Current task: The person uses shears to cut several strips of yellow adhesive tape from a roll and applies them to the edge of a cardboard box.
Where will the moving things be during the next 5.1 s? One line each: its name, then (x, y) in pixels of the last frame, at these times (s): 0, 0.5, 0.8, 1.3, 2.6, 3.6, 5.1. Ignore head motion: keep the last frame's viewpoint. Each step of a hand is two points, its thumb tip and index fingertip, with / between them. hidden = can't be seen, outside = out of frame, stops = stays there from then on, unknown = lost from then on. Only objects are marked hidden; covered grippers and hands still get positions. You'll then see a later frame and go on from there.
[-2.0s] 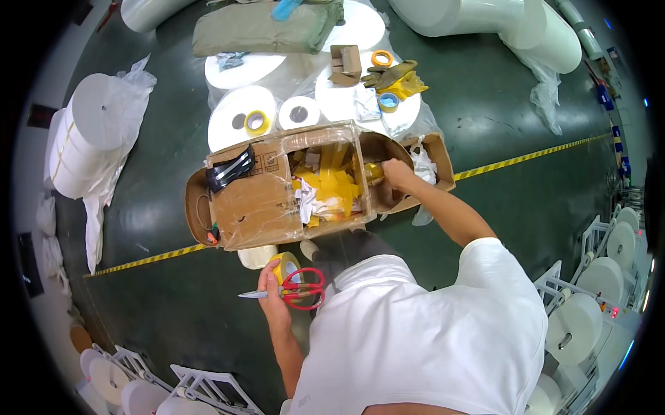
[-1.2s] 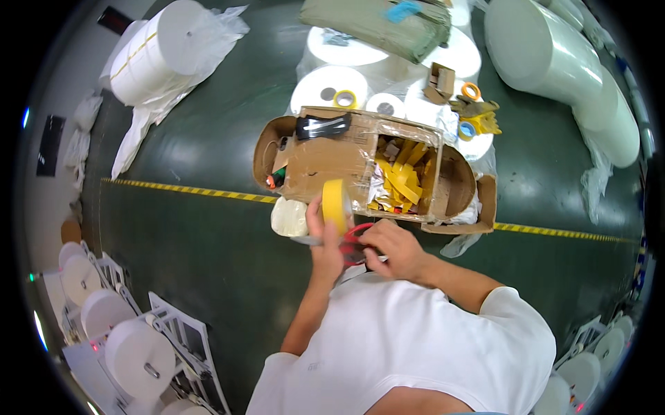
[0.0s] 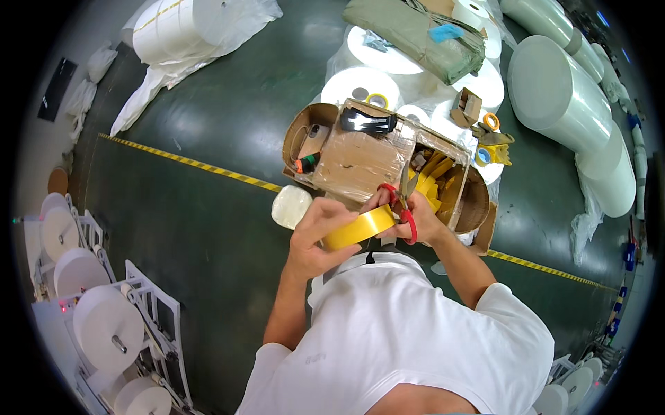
yellow tape roll: (359, 228) (319, 230) (326, 222) (315, 209) (303, 257) (321, 234) (332, 232)
red-handled shears: (402, 202) (346, 215) (350, 209) (324, 174) (343, 249) (342, 173) (349, 178)
left hand: (358, 249)/(355, 216) (329, 240)/(324, 220) (335, 231)/(328, 208) (325, 216)/(301, 195) (311, 259)/(304, 248) (330, 236)/(317, 222) (341, 238)/(326, 223)
right hand: (378, 240)/(379, 206) (329, 234)/(343, 211) (337, 221)/(346, 204) (327, 182)/(334, 172) (338, 257)/(353, 254) (340, 187)/(353, 178) (350, 185)/(360, 178)

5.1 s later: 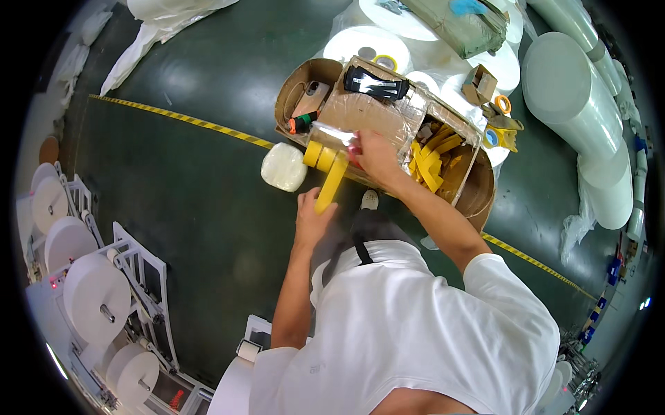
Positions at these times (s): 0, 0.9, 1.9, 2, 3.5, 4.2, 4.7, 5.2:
yellow tape roll: (324, 201) (323, 230) (326, 230) (326, 231) (334, 234) (360, 212) (344, 240) (353, 245)
red-handled shears: (348, 143) (348, 209) (356, 231) (354, 230) (365, 232) (383, 171) (385, 240) (381, 228)
left hand: (334, 208)/(318, 190) (332, 239)/(326, 222) (335, 237)/(327, 224) (335, 237)/(327, 224) (340, 243)/(336, 230) (369, 218)/(358, 198) (350, 247)/(344, 233) (360, 255)/(356, 238)
right hand: (348, 151)/(360, 144) (341, 230)/(350, 221) (346, 243)/(371, 241) (346, 242)/(371, 242) (356, 246)/(380, 244) (381, 173)/(390, 164) (375, 250)/(393, 243) (374, 251)/(381, 242)

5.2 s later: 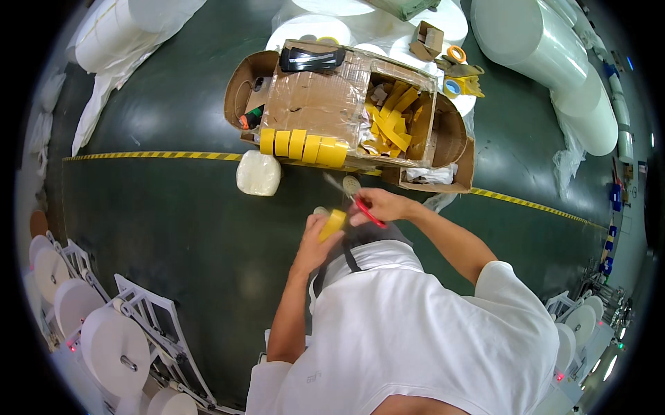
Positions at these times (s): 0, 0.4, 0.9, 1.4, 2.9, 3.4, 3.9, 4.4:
yellow tape roll: (331, 225) (344, 192) (334, 225) (335, 228) (351, 234) (373, 228) (380, 191) (367, 220)
red-handled shears: (354, 199) (360, 140) (381, 213) (372, 223) (394, 221) (413, 225) (400, 152) (430, 184)
left hand: (341, 234)/(333, 218) (356, 196)/(337, 179) (340, 227)/(334, 217) (340, 230)/(338, 222) (350, 233)/(350, 229) (369, 228)/(371, 224) (382, 195)/(373, 183) (367, 219)/(363, 212)
right hand: (353, 224)/(360, 214) (353, 151)/(365, 139) (371, 228)/(391, 216) (365, 237)/(380, 224) (384, 237)/(397, 227) (405, 243)/(413, 232) (390, 162)/(397, 155) (410, 197)/(425, 190)

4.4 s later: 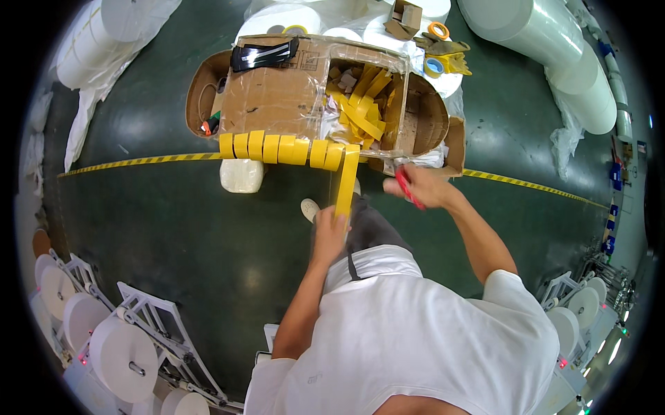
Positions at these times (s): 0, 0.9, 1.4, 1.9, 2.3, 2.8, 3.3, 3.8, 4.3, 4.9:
yellow tape roll: (342, 217) (360, 214) (356, 207) (350, 226) (388, 224) (403, 181) (415, 145) stops
red-handled shears: (401, 178) (367, 186) (374, 137) (379, 213) (446, 207) (415, 112) (419, 118) (424, 124) stops
peach-colored smartphone: (221, 96) (221, 96) (221, 96) (221, 96) (221, 96) (221, 96) (221, 96) (221, 96) (221, 96) (236, 86)
left hand: (342, 215)/(339, 208) (358, 211)/(361, 203) (357, 203)/(349, 195) (350, 222)/(347, 214) (394, 231)/(389, 206) (419, 146)/(420, 137) (227, 152)/(219, 155) (250, 162)/(246, 153) (228, 103)/(224, 95) (236, 91)/(224, 87)
right hand: (382, 191)/(403, 182) (368, 209)/(374, 189) (373, 153)/(385, 141) (375, 232)/(399, 216) (446, 215)/(457, 205) (423, 111)/(423, 109) (393, 115)/(394, 105) (241, 146)/(244, 124) (288, 114)/(292, 95) (270, 109)/(281, 84)

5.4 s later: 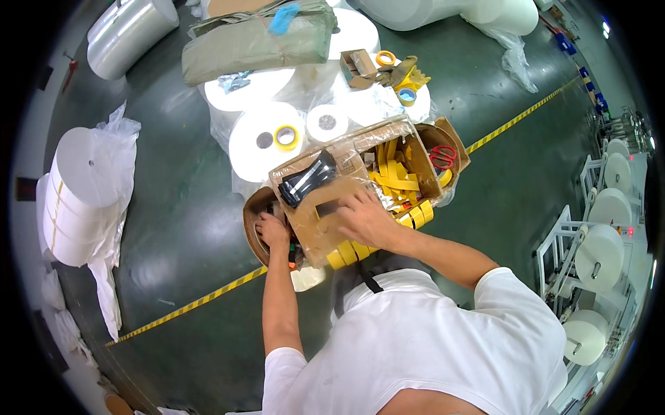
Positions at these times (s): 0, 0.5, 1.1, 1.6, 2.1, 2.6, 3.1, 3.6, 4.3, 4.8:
peach-colored smartphone: (274, 212) (258, 211) (374, 93) (362, 106) stops
green and orange utility knife: (294, 255) (294, 255) (293, 251) (292, 248) (293, 244) (256, 267) (254, 229) (252, 223) (250, 215) (250, 215)
coiled white strap: hidden hidden hidden hidden hidden hidden hidden (284, 260) (277, 248) (284, 253)
left hand: (278, 220)/(264, 218) (281, 211)/(272, 205) (358, 201)/(346, 192) (280, 248)/(272, 246) (301, 246)/(295, 248) (263, 277)/(262, 274) (258, 240)/(250, 235) (257, 208)/(248, 207) (275, 284)/(275, 278) (266, 240)/(266, 241)
right hand: (342, 231)/(344, 215) (323, 244)/(311, 203) (378, 105)/(379, 108) (383, 114)/(385, 114) (384, 122)/(378, 118) (277, 239)/(248, 229) (291, 245)/(290, 236) (294, 250)/(287, 244) (287, 277)/(275, 272) (306, 269)/(301, 266)

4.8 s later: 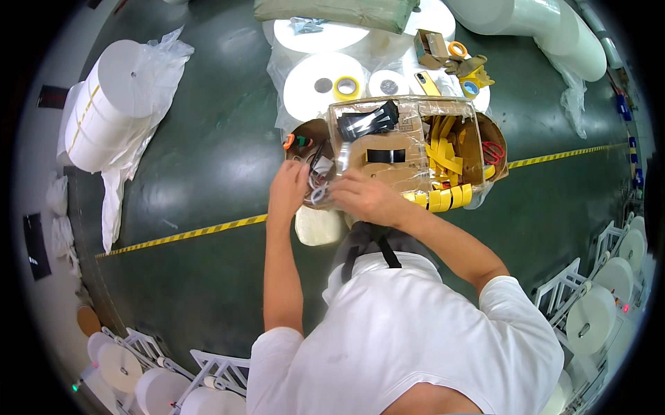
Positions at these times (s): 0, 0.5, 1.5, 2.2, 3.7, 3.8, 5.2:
yellow tape roll: (488, 171) (488, 171) hidden (483, 153) hidden hidden hidden
red-handled shears: (490, 154) (490, 154) (483, 154) (500, 138) hidden hidden hidden
green and orange utility knife: (296, 141) (296, 141) (296, 141) (296, 141) (308, 171) (309, 170) (302, 177)
black marker pen: hidden hidden (347, 199) (352, 229) (272, 279) (272, 280) (277, 245)
left hand: (308, 169)/(306, 171) (310, 155)/(305, 156) (356, 195)/(345, 194) (360, 224)/(348, 222) (279, 276)/(274, 275) (279, 276)/(274, 276) (290, 257)/(288, 252)
right hand: (343, 205)/(340, 199) (353, 236)/(355, 233) (476, 185)/(475, 176) (493, 171)/(494, 160) (327, 195)/(328, 193) (328, 195)/(330, 192) (329, 178)/(320, 169)

